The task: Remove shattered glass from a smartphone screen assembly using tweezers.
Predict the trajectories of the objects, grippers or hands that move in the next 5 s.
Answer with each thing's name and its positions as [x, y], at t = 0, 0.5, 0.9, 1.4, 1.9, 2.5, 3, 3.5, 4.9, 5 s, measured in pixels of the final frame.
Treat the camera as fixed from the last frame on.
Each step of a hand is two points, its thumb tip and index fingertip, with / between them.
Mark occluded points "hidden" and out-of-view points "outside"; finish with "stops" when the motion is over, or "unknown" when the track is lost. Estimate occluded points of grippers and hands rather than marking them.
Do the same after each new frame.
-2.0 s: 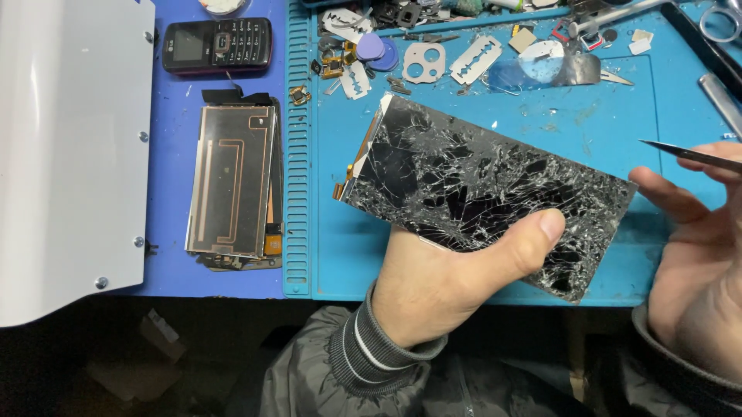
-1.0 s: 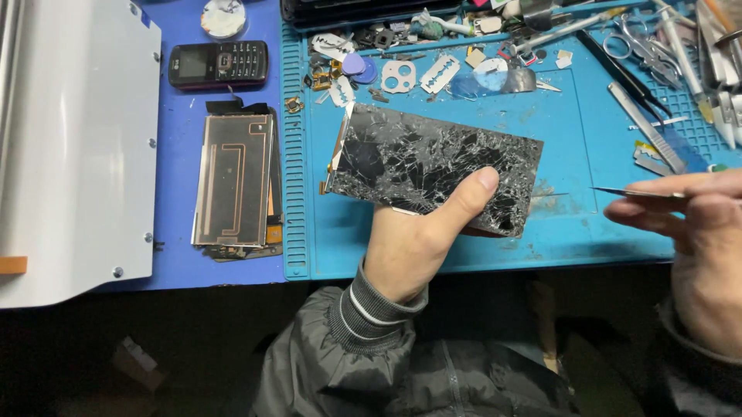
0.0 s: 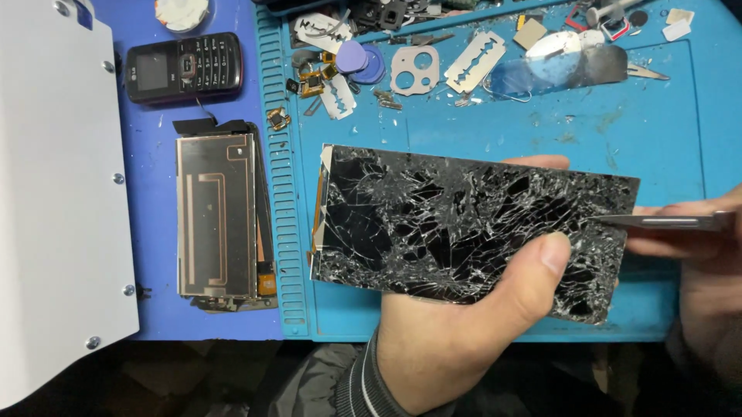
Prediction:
metal scalpel: [701, 221] [702, 221] [699, 220] [696, 211] [702, 211] [700, 206] stops
left hand: [554, 260]/[548, 194] [552, 260]/[551, 190] [560, 261]/[555, 221] [564, 260]/[555, 213] [568, 273]/[560, 235] [563, 277]/[555, 241] [553, 270]/[546, 232] [550, 267]/[541, 226] [562, 274]/[550, 240] [561, 272]/[552, 238]
right hand: outside/[685, 211] [724, 243]/[678, 211] [737, 250]/[685, 211] outside/[706, 195] outside/[712, 198] outside/[703, 192] outside/[695, 184] outside/[726, 190] outside/[713, 182] outside/[704, 189]

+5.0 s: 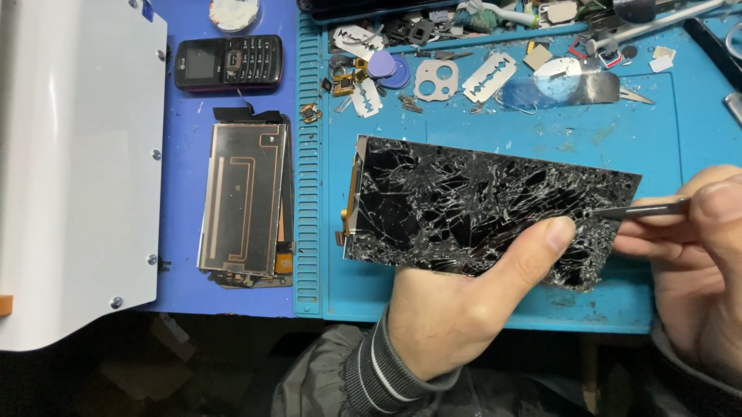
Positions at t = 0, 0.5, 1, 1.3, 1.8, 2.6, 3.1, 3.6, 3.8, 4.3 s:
shattered smartphone screen assembly: [487, 214] [485, 211] [469, 200] [465, 202] [463, 211] [475, 216] [478, 233] [490, 208] stops
metal scalpel: [682, 207] [695, 212] [692, 197] [679, 216] [676, 204] [690, 201] [698, 200] [696, 196] stops
left hand: [560, 239]/[553, 214] [556, 236]/[550, 205] [535, 217]/[525, 179] [531, 218]/[526, 180] [538, 222]/[529, 186] [558, 235]/[542, 200] [567, 242]/[557, 205] [562, 231]/[570, 213] [560, 231]/[573, 210] [559, 232]/[566, 214]
right hand: [717, 190]/[684, 197] outside/[698, 196] outside/[700, 174] [721, 207]/[687, 201] [714, 194]/[663, 205] [729, 191]/[667, 205] [740, 201]/[700, 202] [740, 202]/[690, 198] [740, 201]/[698, 204] [727, 206]/[700, 201]

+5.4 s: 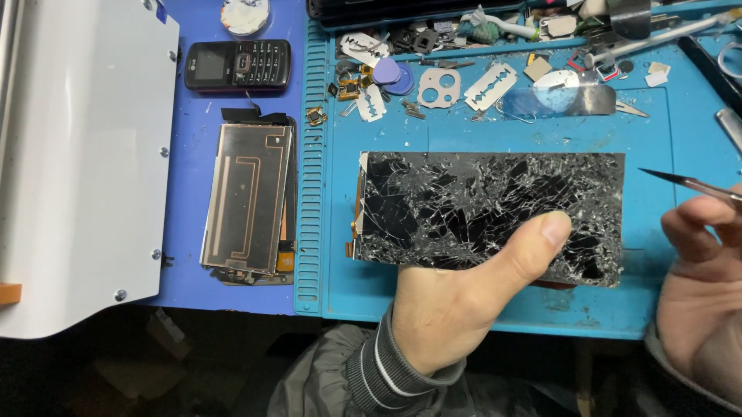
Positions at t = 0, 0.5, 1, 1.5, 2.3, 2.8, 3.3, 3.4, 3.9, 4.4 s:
metal scalpel: [716, 192] [688, 222] [701, 213] [692, 218] [686, 231] [687, 228] [693, 213] [692, 212] [685, 231] [706, 196]
left hand: [555, 232]/[551, 188] [560, 231]/[556, 199] [556, 230]/[551, 196] [549, 234]/[546, 194] [558, 244]/[555, 217] [559, 247]/[557, 222] [565, 248]/[568, 223] [566, 247]/[568, 218] [556, 233]/[553, 191] [557, 235]/[556, 201]
right hand: outside/[739, 190] [731, 229]/[692, 209] outside/[706, 199] [740, 229]/[707, 214] [733, 264]/[697, 213] [734, 268]/[693, 209] outside/[698, 207] outside/[696, 204] [732, 238]/[682, 219] outside/[716, 198]

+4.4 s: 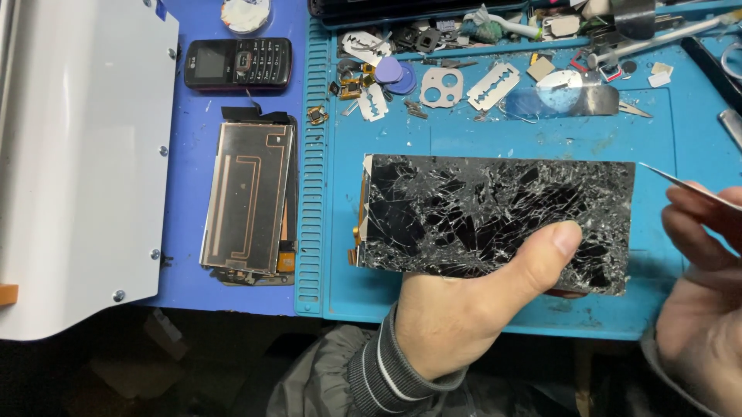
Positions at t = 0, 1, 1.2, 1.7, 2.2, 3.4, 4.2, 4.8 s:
shattered smartphone screen assembly: [496, 220] [498, 219] [503, 200] [498, 201] [490, 202] [501, 190] [489, 208] [484, 218]
metal scalpel: [713, 197] [725, 208] outside outside outside outside outside [687, 225]
left hand: [564, 239]/[562, 204] [569, 245]/[567, 198] [575, 227]/[567, 172] [562, 222]/[543, 150] [547, 229]/[530, 158] [590, 232]/[578, 204] [514, 209]/[527, 186] [513, 222]/[521, 192]
right hand: outside/[723, 199] outside/[715, 201] outside outside outside outside outside [702, 260]/[672, 257]

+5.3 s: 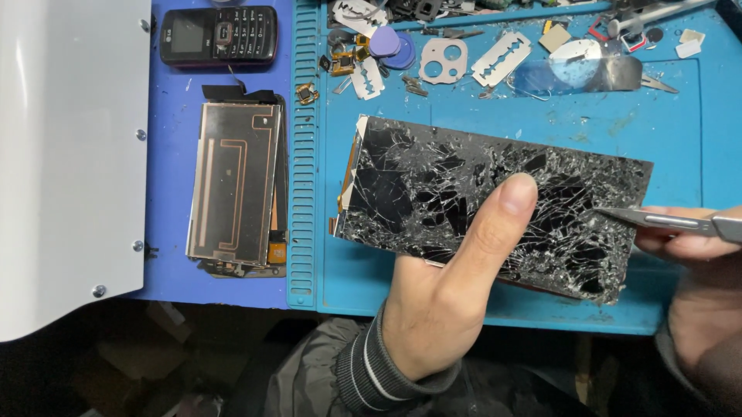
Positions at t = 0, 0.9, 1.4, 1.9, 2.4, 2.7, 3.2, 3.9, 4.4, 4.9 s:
metal scalpel: [705, 226] [703, 226] [702, 227] [707, 220] [707, 216] stops
left hand: [521, 208]/[535, 177] [525, 213]/[536, 180] [541, 220]/[545, 194] [543, 215]/[545, 183] [538, 208]/[542, 173] [535, 207]/[540, 175] [538, 210]/[541, 180] [534, 210]/[538, 181] [534, 210]/[539, 185] [542, 224]/[538, 187]
right hand: [734, 271]/[687, 253] [738, 270]/[684, 253] [734, 268]/[680, 254] [730, 250]/[692, 243] [656, 239]/[690, 224] [648, 234]/[681, 223] [663, 240]/[690, 231] [709, 235]/[692, 222] outside/[705, 210] outside/[710, 205]

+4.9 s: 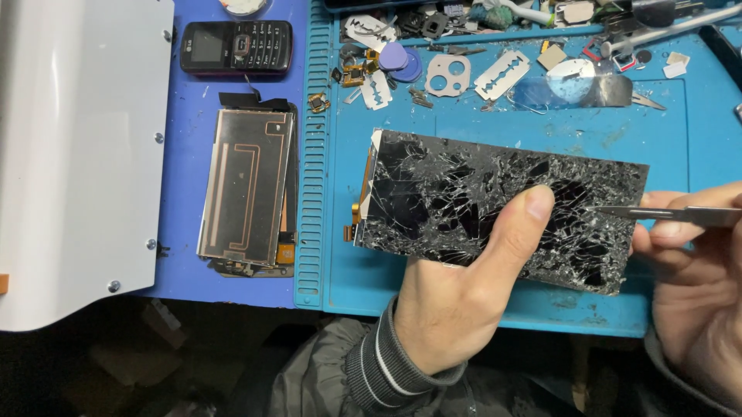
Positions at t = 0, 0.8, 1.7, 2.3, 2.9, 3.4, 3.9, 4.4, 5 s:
shattered smartphone screen assembly: [499, 208] [505, 210] [488, 204] [487, 207] [490, 205] [488, 206] [493, 210] [487, 207] [500, 191]
metal scalpel: [689, 215] [699, 214] [693, 209] [707, 207] [689, 221] [687, 219] [690, 225] [684, 230] [692, 230]
left hand: [542, 222]/[537, 187] [549, 218]/[549, 194] [527, 201]/[536, 174] [527, 204]/[533, 174] [530, 207]/[540, 176] [529, 203]/[538, 174] [530, 213]/[534, 176] [536, 224]/[526, 171] [526, 216]/[536, 223]
right hand: outside/[695, 209] outside/[681, 229] outside/[710, 211] outside/[703, 239] outside/[688, 249] outside/[682, 249] outside/[686, 256] outside/[688, 255] [723, 292]/[703, 244]

